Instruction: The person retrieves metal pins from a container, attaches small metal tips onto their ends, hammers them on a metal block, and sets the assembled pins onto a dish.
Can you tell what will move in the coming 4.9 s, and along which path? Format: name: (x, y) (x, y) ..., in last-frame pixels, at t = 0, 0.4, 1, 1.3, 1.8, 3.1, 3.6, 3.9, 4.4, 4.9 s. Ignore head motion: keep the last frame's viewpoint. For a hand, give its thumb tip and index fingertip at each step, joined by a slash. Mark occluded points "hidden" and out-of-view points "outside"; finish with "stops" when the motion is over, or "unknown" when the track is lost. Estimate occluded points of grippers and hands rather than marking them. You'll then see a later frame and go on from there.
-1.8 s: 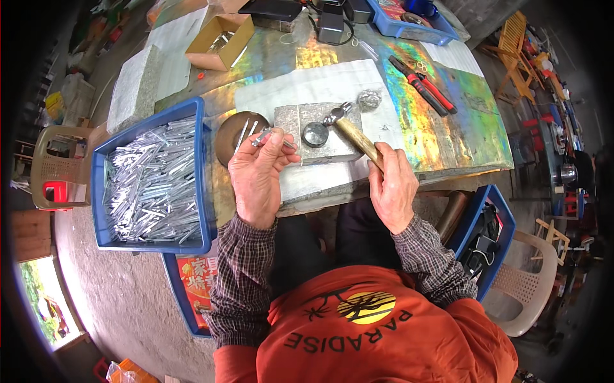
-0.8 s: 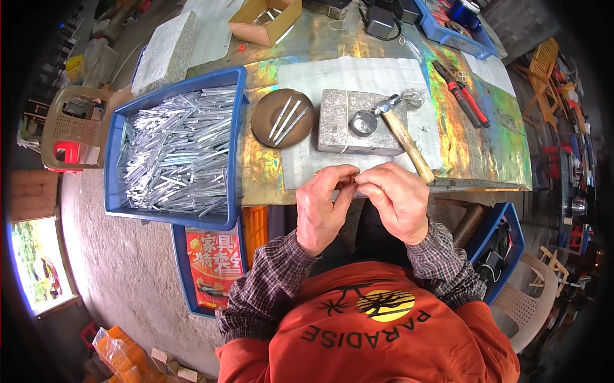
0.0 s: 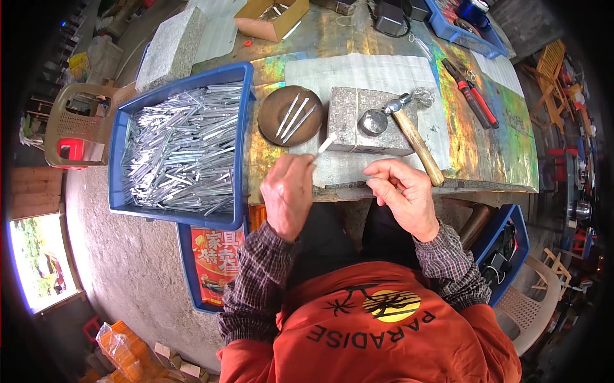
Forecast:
long silver metal pin: (319, 151) (287, 115) hidden hidden hidden hidden hidden hidden hidden hidden
long silver metal pin: hidden hidden hidden hidden hidden (326, 131) (346, 147) stops
left hand: (309, 166)/(309, 157) (292, 135)/(292, 130) (204, 139)/(207, 133) (205, 142)/(207, 141) (186, 152)/(189, 147) (336, 143)/(335, 138) (354, 159)/(350, 149) (356, 161)/(349, 152) (359, 163)/(350, 154) (362, 161)/(356, 153)
right hand: (370, 183)/(368, 171) (374, 187)/(370, 183) (382, 190)/(379, 186) (385, 194)/(383, 189) (445, 149)/(444, 144) (438, 146)/(438, 141) (382, 184)/(383, 173) (381, 184)/(385, 175) (385, 178)/(388, 177) (387, 173)/(390, 172)

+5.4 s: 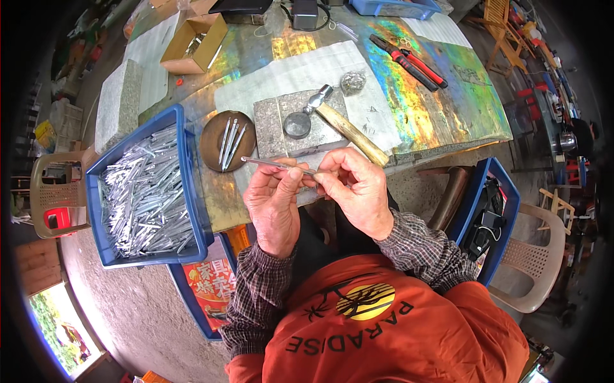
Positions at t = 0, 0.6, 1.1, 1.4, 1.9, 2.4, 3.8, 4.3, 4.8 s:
long silver metal pin: (277, 165) (277, 164) (278, 161) (279, 167) (278, 166) (263, 123) (304, 134) (306, 135) (309, 134)
small metal tip: (318, 171) (318, 173) (317, 171) (316, 175) (312, 172) (293, 134) hidden hidden hidden
left hand: (294, 173)/(285, 165) (292, 171)/(282, 165) (296, 169)/(287, 163) (294, 174)/(287, 166) (292, 170)/(288, 161) (278, 126)/(274, 117) (293, 132)/(291, 116) (294, 130)/(290, 120) (295, 128)/(291, 124)
right hand: (321, 176)/(322, 170) (321, 178)/(324, 168) (323, 175)/(327, 177) (323, 176)/(326, 172) (318, 176)/(323, 176) (328, 166)/(330, 159) (309, 151)/(308, 143) (364, 149)/(360, 119) (379, 156)/(381, 136)

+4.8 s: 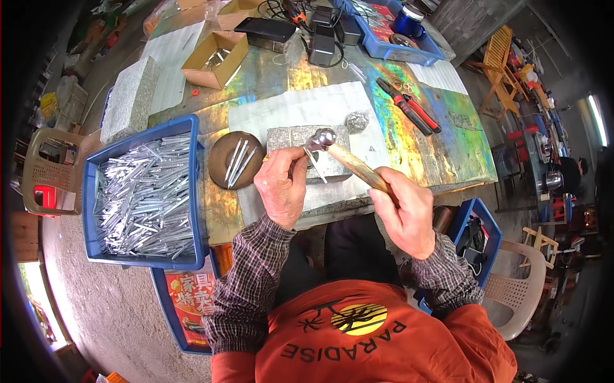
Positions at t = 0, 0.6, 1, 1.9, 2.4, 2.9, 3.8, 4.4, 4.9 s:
ball-peen hammer with wooden handle: (357, 167) (370, 162) (356, 164) (349, 164) stops
long silver metal pin: (316, 165) (315, 165) (312, 164) (273, 193) (303, 218) (277, 187) hidden hidden hidden
left hand: (303, 158)/(301, 154) (303, 157)/(301, 154) (299, 156)/(298, 152) (281, 185)/(281, 180) (299, 223)/(296, 205) (268, 199)/(268, 191) (192, 204)/(192, 195) (169, 209)/(169, 209) (206, 210)/(203, 204)
right hand: (378, 192)/(381, 174) (383, 195)/(393, 173) (372, 190)/(376, 172) (338, 196)/(342, 169) (301, 226)/(300, 214) (299, 206)/(297, 190) (329, 209)/(327, 208) (327, 214)/(325, 212) (334, 212)/(333, 210)

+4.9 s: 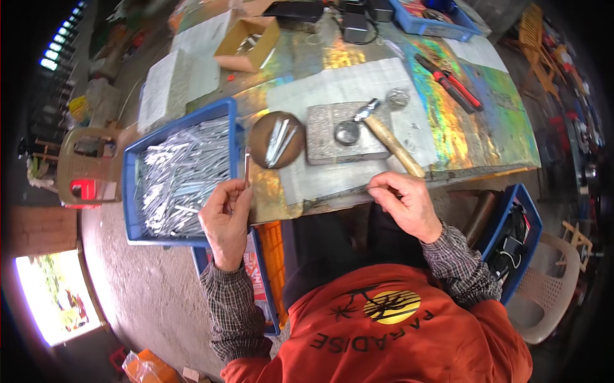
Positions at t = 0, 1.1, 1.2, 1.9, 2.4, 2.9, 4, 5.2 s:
long silver metal pin: (247, 172) (310, 158) (309, 156) (319, 154) (332, 157) (329, 159) stops
small metal tip: hidden hidden hidden (418, 126) (365, 179) (362, 179) (359, 175) (361, 172)
left hand: (245, 190)/(243, 184) (317, 174)/(315, 162) (317, 173)/(314, 160) (327, 164)/(326, 152) (341, 167)/(339, 157) (337, 167)/(335, 158) (337, 170)/(329, 162) (337, 169)/(330, 160)
right hand: (375, 191)/(374, 188) (407, 140)/(409, 138) (406, 137)/(408, 137) (425, 138)/(424, 128) (371, 183)/(371, 178) (365, 182)/(369, 178) (363, 177)/(366, 177) (362, 175)/(364, 177)

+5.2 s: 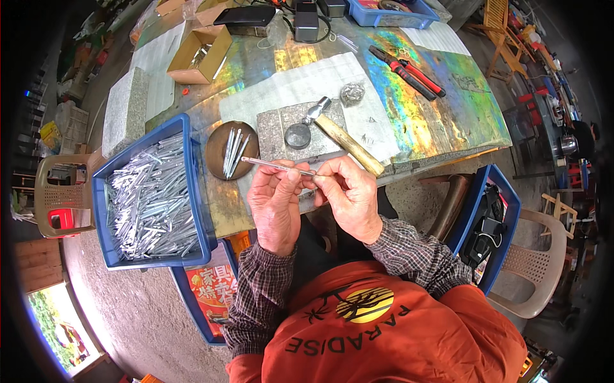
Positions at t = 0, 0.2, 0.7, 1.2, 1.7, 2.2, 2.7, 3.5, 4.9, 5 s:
ball-peen hammer with wooden handle: (344, 140) (344, 140) (344, 140) (344, 140) (344, 140) (344, 140) (344, 140) (360, 130) (335, 148) (334, 151)
long silver metal pin: (278, 167) (280, 167) (277, 163) (270, 128) (283, 128) (287, 140) (298, 142) (301, 148) (308, 151) (307, 151)
small metal tip: (318, 174) (316, 173) (313, 173) (293, 136) hidden hidden hidden hidden hidden hidden
left hand: (291, 174)/(283, 166) (296, 173)/(288, 166) (286, 169)/(281, 160) (285, 134)/(280, 129) (287, 139)/(285, 132) (289, 143)/(287, 130) (293, 142)/(290, 130) (291, 144)/(287, 134) stops
right hand: (318, 176)/(321, 178) (319, 176)/(321, 177) (315, 177)/(319, 172) (322, 176)/(326, 171) (324, 160)/(326, 154) (287, 142)/(295, 133) (307, 163)/(302, 148) (371, 155)/(372, 135) (353, 172)/(355, 148) (355, 176)/(356, 150)

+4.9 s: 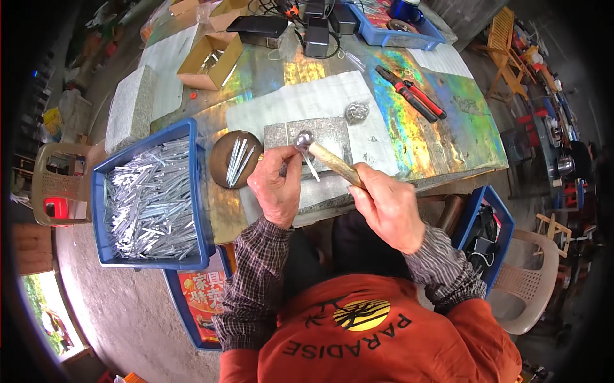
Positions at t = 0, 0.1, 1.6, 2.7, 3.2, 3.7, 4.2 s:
ball-peen hammer with wooden handle: (338, 165) (337, 168) (348, 157) stops
long silver metal pin: (311, 166) (310, 165) (307, 206) (232, 158) hidden hidden hidden
left hand: (297, 156)/(294, 150) (295, 156)/(292, 150) (307, 215)/(303, 195) (233, 171)/(231, 170) (167, 200)/(168, 198) (170, 208)/(171, 206) (175, 206)/(171, 197)
right hand: (354, 189)/(357, 167) (355, 194)/(359, 169) (307, 226)/(312, 213) (318, 211)/(316, 205) (329, 210)/(327, 205) (334, 208)/(332, 203) (384, 150)/(383, 144)

